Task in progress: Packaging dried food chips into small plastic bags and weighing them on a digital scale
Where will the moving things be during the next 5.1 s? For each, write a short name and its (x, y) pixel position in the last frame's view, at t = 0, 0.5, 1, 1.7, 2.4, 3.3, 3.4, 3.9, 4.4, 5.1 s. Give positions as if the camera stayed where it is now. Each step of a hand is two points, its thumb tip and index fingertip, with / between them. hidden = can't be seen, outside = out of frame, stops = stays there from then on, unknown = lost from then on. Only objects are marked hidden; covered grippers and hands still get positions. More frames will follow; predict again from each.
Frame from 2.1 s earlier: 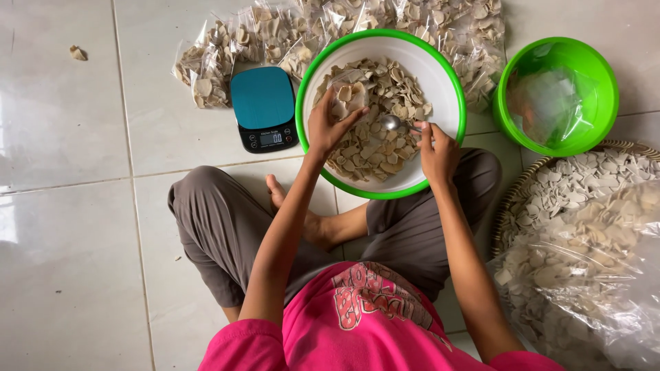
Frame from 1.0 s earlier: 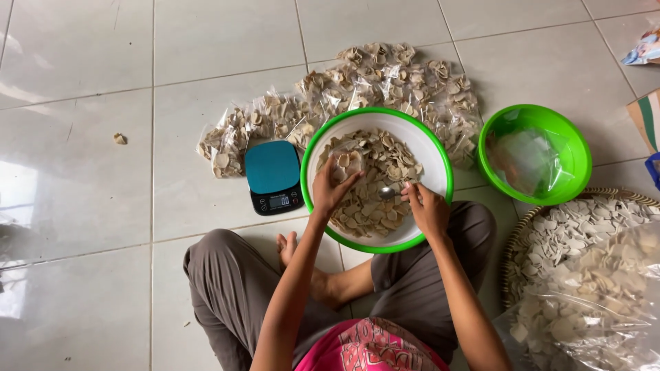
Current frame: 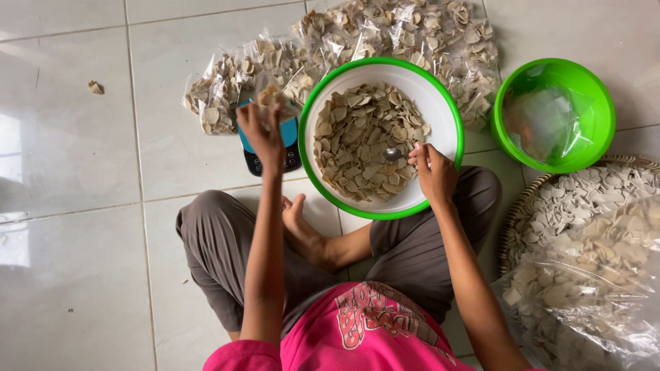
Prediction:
metal spoon: (401, 154) (398, 155) (395, 153) (394, 154) (385, 161) (383, 154) (384, 155) (386, 144) (395, 142) (387, 150)
small clear plastic bag of chips: (271, 99) (263, 125) (259, 128) (259, 128) (266, 125) (283, 99) (306, 106) (344, 122) (341, 116) (345, 120)
left hand: (278, 106)/(268, 105) (266, 126)/(247, 119) (224, 159)/(206, 145) (243, 150)/(236, 139) (282, 142)/(253, 122) (309, 111)/(266, 89) (332, 117)/(304, 99) (376, 145)/(346, 111) (356, 133)/(328, 106) (361, 137)/(337, 110)
right hand: (419, 144)/(413, 158) (417, 144)/(410, 159) (415, 145)/(409, 159) (416, 145)/(408, 160) (391, 164)/(386, 160) (399, 161)/(389, 156) (401, 158)/(391, 156) (413, 147)/(402, 143) (419, 145)/(410, 142) (403, 162)/(399, 162)

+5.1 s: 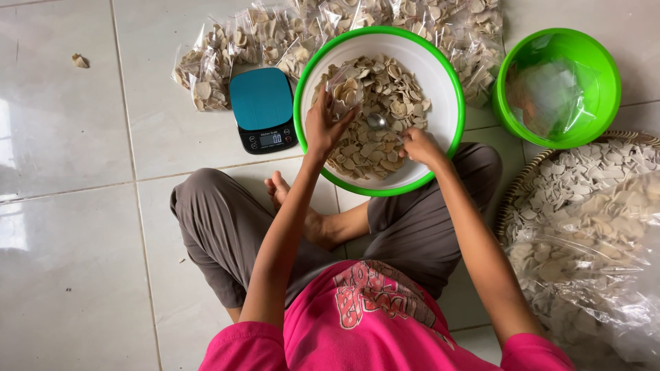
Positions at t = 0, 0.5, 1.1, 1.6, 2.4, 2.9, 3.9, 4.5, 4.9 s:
metal spoon: (387, 127) (390, 135) (401, 90) (401, 88) (389, 127) (387, 126) (388, 117) (231, 54) (223, 4)
small clear plastic bag of chips: (344, 93) (346, 93) (350, 97) (340, 90) (264, 98) (264, 98) (264, 98) (259, 101) (254, 78)
left hand: (361, 111)/(336, 82) (362, 112)/(338, 88) (362, 115)/(346, 79) (355, 106)/(337, 79) (269, 109)/(237, 81) (251, 122)/(220, 114) (252, 107)/(231, 98) (312, 164)/(309, 162) (317, 149)/(308, 152)
right hand: (403, 140)/(399, 140) (400, 137)/(393, 134) (423, 112)/(411, 105) (428, 122)/(417, 111) (412, 146)/(405, 140) (412, 146)/(405, 140) (409, 137)/(403, 145) (267, 90)/(260, 63) (251, 48)/(253, 43)

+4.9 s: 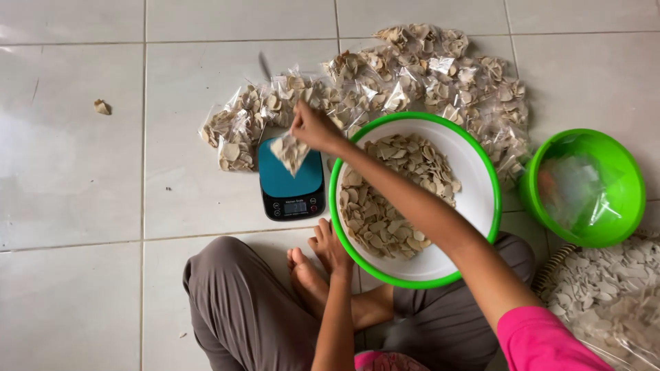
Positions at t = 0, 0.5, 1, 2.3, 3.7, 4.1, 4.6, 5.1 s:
metal spoon: (272, 82) (339, 28) (471, 32) outside (510, 208) (496, 236) (482, 221) (482, 226)
small clear plastic bag of chips: (290, 151) (313, 54) (312, 68) stops
small clear plastic bag: hidden hidden hidden (600, 197) (436, 235) (433, 239) (420, 228) (409, 237)
left hand: (346, 225)/(336, 228) (333, 219)/(332, 222) (346, 228)/(338, 227) (323, 225)/(322, 229) (434, 225)/(429, 223) (438, 232)/(430, 221) (411, 209)/(410, 208) (425, 215)/(421, 218)
right hand: (294, 125)/(297, 120) (325, 49)/(328, 47) (443, 90)/(455, 81) (606, 196)/(631, 213) (469, 225)/(480, 238) (461, 237)/(476, 247) (423, 250)/(453, 249) (418, 244)/(449, 252)

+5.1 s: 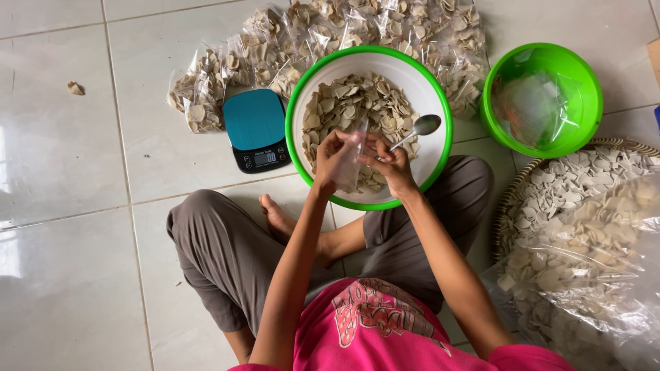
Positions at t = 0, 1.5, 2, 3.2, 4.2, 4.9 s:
metal spoon: (415, 134) (393, 127) (406, 101) (382, 180) (395, 99) (392, 177)
small clear plastic bag: (351, 157) (359, 152) (336, 133) stops
left hand: (362, 133)/(361, 138) (342, 125)/(365, 124) (301, 122)/(324, 121) (293, 129)/(314, 130) stops
right hand: (359, 161)/(389, 165) (355, 172)/(384, 172) (394, 130)/(389, 144) (388, 180)/(388, 185) (418, 106)/(418, 105) (397, 175)/(393, 178)

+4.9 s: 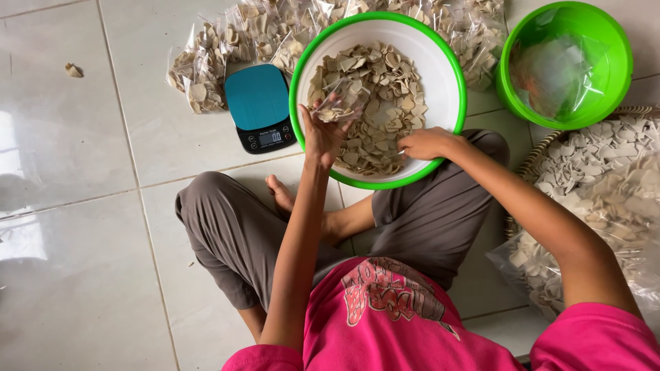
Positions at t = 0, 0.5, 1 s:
metal spoon: (400, 153) (397, 134) (363, 95)
right hand: (405, 150)/(401, 154) (415, 122)/(410, 139) (392, 95)/(381, 89)

